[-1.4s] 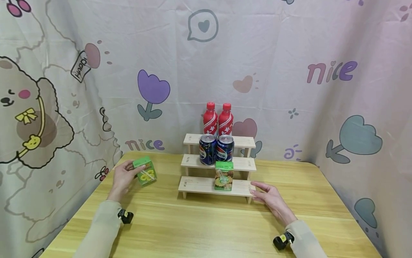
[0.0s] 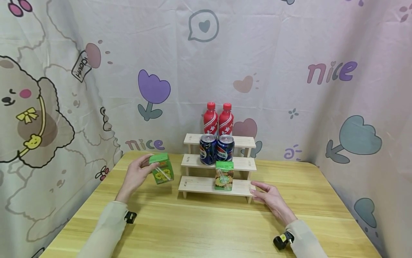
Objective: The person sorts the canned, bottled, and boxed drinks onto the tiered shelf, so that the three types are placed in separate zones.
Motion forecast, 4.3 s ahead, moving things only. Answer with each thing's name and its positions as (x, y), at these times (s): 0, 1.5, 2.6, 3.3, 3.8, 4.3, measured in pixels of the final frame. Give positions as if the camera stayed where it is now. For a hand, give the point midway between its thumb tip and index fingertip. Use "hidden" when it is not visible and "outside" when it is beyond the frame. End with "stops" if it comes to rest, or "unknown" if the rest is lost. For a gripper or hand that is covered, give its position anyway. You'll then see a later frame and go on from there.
green juice box with yellow fruit print: (162, 168) (189, 175) (198, 175) (204, 175) stops
left hand: (151, 160) (182, 168) (191, 168) (197, 167) stops

